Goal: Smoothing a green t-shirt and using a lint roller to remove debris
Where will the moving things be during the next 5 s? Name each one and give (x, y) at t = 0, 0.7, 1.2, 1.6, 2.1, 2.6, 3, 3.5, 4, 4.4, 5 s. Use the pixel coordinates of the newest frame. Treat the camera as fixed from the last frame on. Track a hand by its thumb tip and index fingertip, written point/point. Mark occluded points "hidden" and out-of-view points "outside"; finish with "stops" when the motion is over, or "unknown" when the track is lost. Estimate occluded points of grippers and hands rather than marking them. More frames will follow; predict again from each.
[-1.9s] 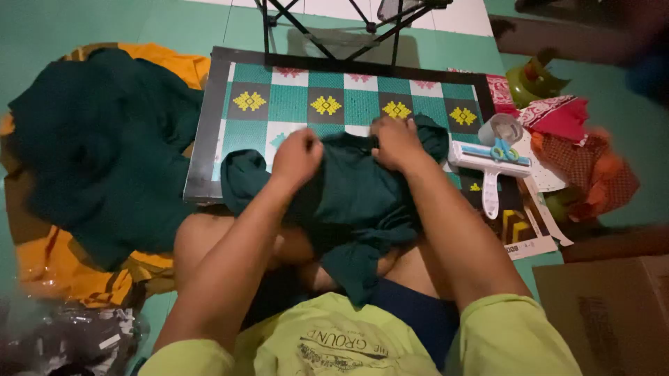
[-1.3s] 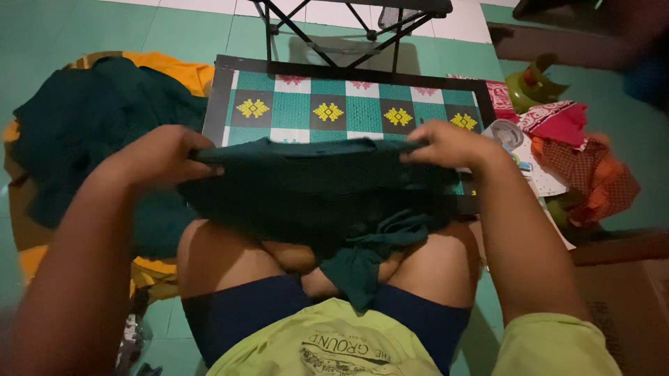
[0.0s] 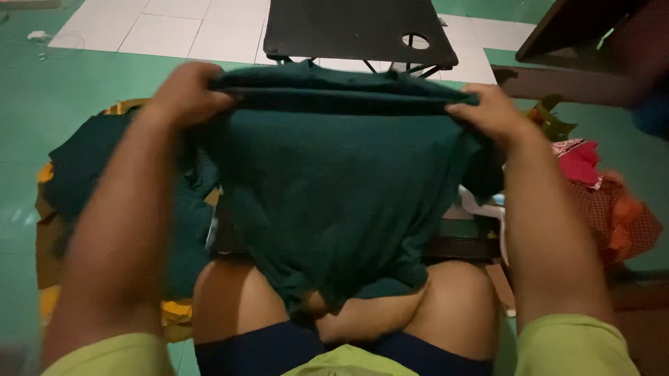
dark green t-shirt: (329, 183) (336, 198) (340, 187) (342, 188) (343, 196) (342, 193) (338, 197) (337, 203) stops
left hand: (232, 97)/(229, 93) (267, 112)/(263, 111) (276, 204)/(251, 214) (231, 196)/(237, 205) (240, 247)/(226, 236) (337, 152)/(330, 138) (311, 155)/(290, 133) (301, 150)/(283, 131) (297, 139)/(279, 122) stops
right hand: (450, 108)/(453, 109) (417, 128)/(421, 123) (415, 186)/(431, 191) (446, 197)/(449, 200) (451, 237)/(454, 230) (375, 153)/(377, 139) (392, 130)/(412, 122) (407, 138)/(410, 131) (433, 139)/(436, 139) (443, 153)/(442, 145) (477, 119)/(485, 121)

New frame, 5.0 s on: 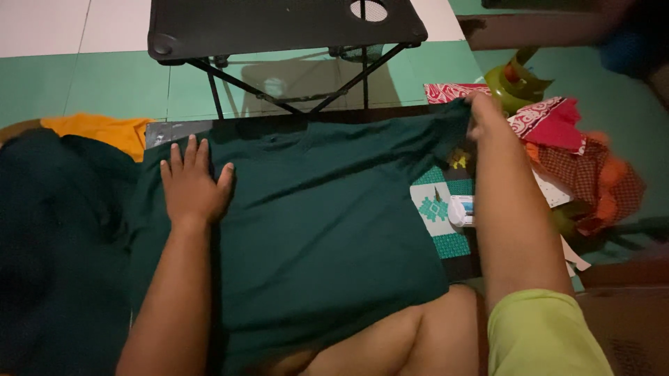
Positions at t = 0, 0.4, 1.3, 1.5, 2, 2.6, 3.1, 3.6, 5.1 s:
dark green t-shirt: (298, 235) (298, 234) (299, 236) (302, 231) (305, 225) (307, 222) (304, 228) (305, 237) (302, 226)
left hand: (230, 164)/(205, 144) (232, 163)/(205, 141) (231, 167)/(210, 144) (233, 167)/(207, 146) (235, 166)/(210, 143) (234, 170)/(209, 145) (233, 170)/(209, 145) (182, 157)/(172, 141) (34, 167)/(35, 160)
right hand: (453, 99)/(462, 97) (474, 71)/(470, 74) (433, 151)/(448, 146) (442, 137)/(438, 135) (471, 114)/(471, 101) (474, 111)/(469, 105) (399, 119)/(399, 119) (403, 101)/(404, 99) (213, 141)/(211, 135)

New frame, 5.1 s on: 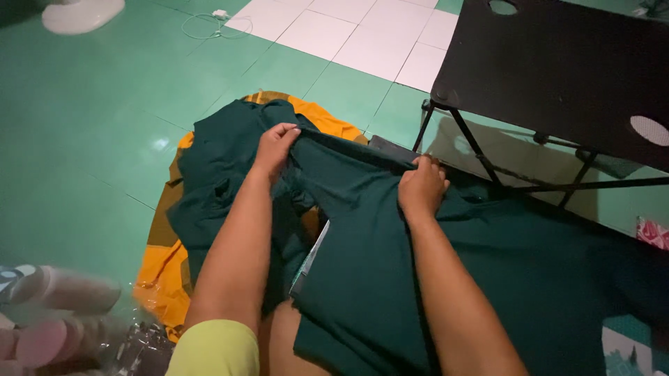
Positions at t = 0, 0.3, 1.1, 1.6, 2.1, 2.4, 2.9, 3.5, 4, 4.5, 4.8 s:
dark green t-shirt: (455, 287) (455, 289) (455, 287) (435, 289) (443, 280) (428, 272) (425, 275) (428, 275) (430, 274) stops
left hand: (301, 133)/(302, 129) (288, 126)/(289, 131) (290, 153)/(290, 139) (404, 178)/(403, 154) (471, 225)/(460, 194) (441, 216)/(430, 185) (412, 211)/(401, 182) stops
right hand: (415, 172)/(416, 166) (412, 172)/(413, 168) (412, 171)/(414, 169) (431, 175)/(432, 168) (531, 237)/(563, 226) (636, 286)/(639, 281) outside/(667, 273) outside outside outside outside

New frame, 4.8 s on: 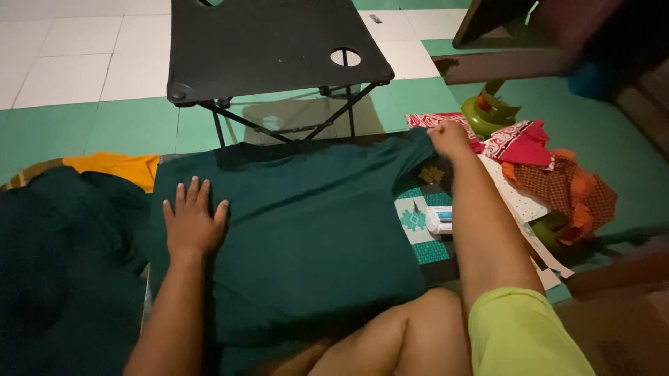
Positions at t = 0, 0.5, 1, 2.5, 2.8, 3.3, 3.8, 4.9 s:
white lint roller: (439, 220) (439, 220) (439, 220) (439, 220) (439, 220) (474, 218) (382, 171) (347, 166)
left hand: (226, 203)/(207, 185) (225, 203)/(207, 186) (226, 202)/(210, 182) (227, 204)/(211, 182) (221, 205)/(204, 185) (379, 303)/(383, 261) (356, 251)/(346, 217) (301, 176)/(294, 156)
right hand: (432, 131)/(434, 134) (395, 149)/(392, 143) (392, 147)/(396, 136) (468, 175)/(478, 160) (486, 222)/(500, 218) (492, 250)/(492, 229) (428, 162)/(417, 163) (355, 142)/(358, 154)

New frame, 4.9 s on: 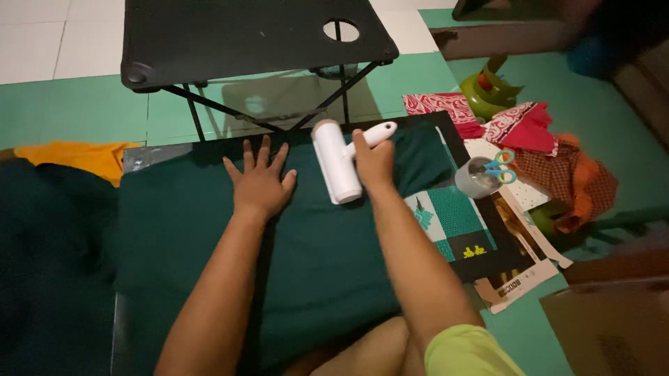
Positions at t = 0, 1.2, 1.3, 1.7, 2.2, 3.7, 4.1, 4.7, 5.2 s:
white lint roller: (343, 158) (407, 153) (419, 152) (407, 153) (442, 147) (447, 158) (424, 156) (466, 141) (424, 158)
left hand: (294, 173)/(285, 149) (348, 177)/(331, 146) (349, 177)/(332, 145) (349, 175)/(332, 145) (326, 184)/(314, 150) (393, 205)/(363, 164) stops
right hand: (355, 133)/(357, 146) (415, 132)/(421, 141) (430, 130)/(434, 139) (415, 128)/(417, 135) (440, 127)/(447, 133) (443, 135)/(447, 141) (419, 132)/(420, 136) (463, 124)/(470, 129) (436, 131)/(428, 137)

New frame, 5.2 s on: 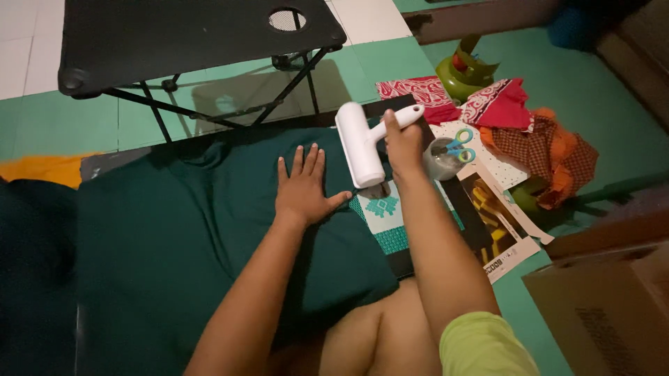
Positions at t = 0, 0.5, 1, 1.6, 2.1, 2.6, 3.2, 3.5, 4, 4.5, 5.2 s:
white lint roller: (365, 142) (385, 140) (365, 151) (365, 125) (357, 141) (323, 140) (362, 139) (351, 131) (380, 137) (291, 182) (374, 174)
left hand: (351, 194)/(321, 155) (350, 194)/(321, 155) (351, 197)/(322, 156) (370, 184)/(345, 143) (226, 181)/(205, 158) (235, 167)/(204, 145) (270, 173)/(260, 148) (272, 173)/(260, 148) (277, 174)/(261, 146) (236, 166)/(236, 145) (264, 211)/(243, 179)
right hand: (390, 114)/(383, 122) (396, 115)/(401, 124) (380, 127)/(381, 136) (406, 103)/(394, 112) (386, 118)/(373, 126) (351, 111)/(346, 119) (376, 115)/(382, 120) (368, 108)/(373, 116) (393, 112)/(399, 123) (304, 153)/(307, 157) (388, 151)/(394, 153)

